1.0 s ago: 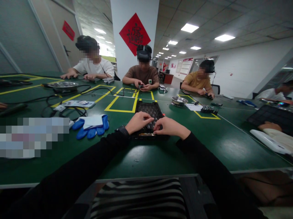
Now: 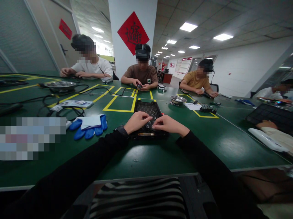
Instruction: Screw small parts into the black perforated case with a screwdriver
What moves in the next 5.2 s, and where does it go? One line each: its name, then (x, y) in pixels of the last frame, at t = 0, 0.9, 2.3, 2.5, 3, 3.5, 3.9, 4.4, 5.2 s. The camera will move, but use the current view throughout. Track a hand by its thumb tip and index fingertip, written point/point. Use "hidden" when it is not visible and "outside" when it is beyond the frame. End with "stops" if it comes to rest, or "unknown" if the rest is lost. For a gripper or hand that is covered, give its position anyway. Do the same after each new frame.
red and black screwdriver: (163, 114) hidden (166, 114) (175, 108) (169, 115) (167, 118) stops
left hand: (152, 118)/(151, 120) (152, 118)/(151, 121) (152, 117)/(150, 120) (152, 118)/(150, 121) (152, 117)/(151, 118) (152, 119)/(152, 120) (152, 120)/(152, 121) (153, 120)/(153, 121) (157, 121)/(155, 128)
right hand: (154, 128)/(154, 129) (155, 123)/(154, 123) (167, 116)/(169, 114) (177, 108)/(180, 108) (171, 108)/(171, 111) stops

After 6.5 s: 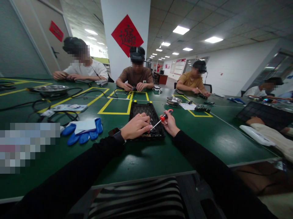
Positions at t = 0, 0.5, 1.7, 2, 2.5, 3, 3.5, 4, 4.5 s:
red and black screwdriver: (163, 119) (163, 118) (164, 113) (164, 115) (164, 114) (163, 114) (164, 114) (163, 111) (160, 109)
left hand: (153, 128)/(149, 133) (153, 127)/(148, 133) (151, 120)/(150, 130) (150, 119)/(150, 131) (151, 121)/(150, 132) (151, 122)/(149, 133) (151, 122)/(149, 133) (150, 120)/(149, 126) (152, 124)/(150, 126)
right hand: (166, 111)/(165, 113) (166, 111)/(165, 113) (168, 111)/(168, 112) (168, 112)/(168, 113) (168, 112)/(168, 113) (167, 112)/(167, 113) (168, 111)/(167, 113) (165, 107)/(163, 106) (162, 108)/(157, 106)

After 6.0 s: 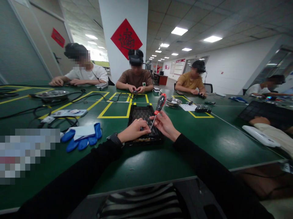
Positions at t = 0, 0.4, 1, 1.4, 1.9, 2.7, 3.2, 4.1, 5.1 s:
red and black screwdriver: (157, 113) (155, 112) (155, 113) (156, 115) (156, 114) (155, 114) (156, 114) (161, 113) (121, 124)
left hand: (151, 132)/(148, 133) (151, 132)/(149, 133) (151, 132)/(149, 134) (151, 133)/(149, 134) (151, 133)/(149, 134) (151, 133)/(149, 134) (151, 133)/(149, 134) (150, 126)/(150, 128) (127, 120)/(123, 125)
right hand: (158, 114)/(156, 113) (158, 113)/(154, 112) (158, 114)/(154, 112) (158, 114)/(154, 113) (158, 115)/(157, 114) (157, 116)/(155, 113) (159, 114)/(154, 112) (163, 111)/(161, 113) (157, 123)/(161, 128)

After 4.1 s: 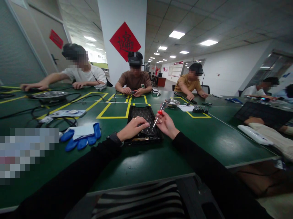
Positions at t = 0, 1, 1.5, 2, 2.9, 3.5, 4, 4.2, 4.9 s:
black perforated case: (143, 124) (143, 124) (152, 127) (182, 127) (196, 124) stops
red and black screwdriver: (160, 113) (121, 124) (122, 126) (124, 126) stops
left hand: (149, 124)/(149, 127) (127, 120)/(122, 125) (128, 121)/(124, 125) (129, 120)/(124, 127) (132, 121)/(125, 126) stops
right hand: (162, 110)/(160, 112) (156, 123)/(160, 127) (165, 125)/(167, 130) (196, 127)/(197, 131) (206, 128)/(204, 129) (205, 134)/(203, 136) (206, 137)/(203, 136) (207, 136)/(203, 136) (204, 124)/(201, 121)

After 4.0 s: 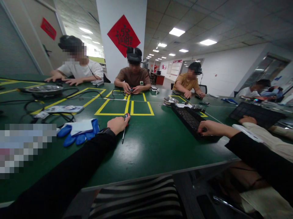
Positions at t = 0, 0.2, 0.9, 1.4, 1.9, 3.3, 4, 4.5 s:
black perforated case: (194, 122) (194, 122) (194, 122) (194, 122) (194, 122) (194, 122) (193, 122) (163, 124)
small gold-colored strip part: (140, 136) (140, 136) (140, 136) (208, 134) (188, 116) stops
right hand: (203, 135)/(200, 134) (204, 134)/(200, 134) (202, 122)/(198, 119) (208, 132)/(208, 132) (206, 118)/(206, 116) (209, 134)/(207, 132) (205, 124)/(204, 122) (179, 122)/(176, 122)

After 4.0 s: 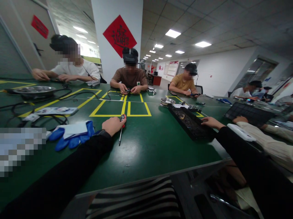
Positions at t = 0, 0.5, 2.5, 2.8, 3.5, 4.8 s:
black perforated case: (189, 122) (160, 125) (141, 126) stops
red and black screwdriver: (122, 126) (122, 124) hidden (110, 113) (134, 122) (150, 117)
right hand: (201, 124)/(200, 122) (176, 122)/(173, 123) (154, 119)/(151, 114) (155, 115)/(153, 112) (144, 124)/(140, 114) (158, 113)/(157, 115)

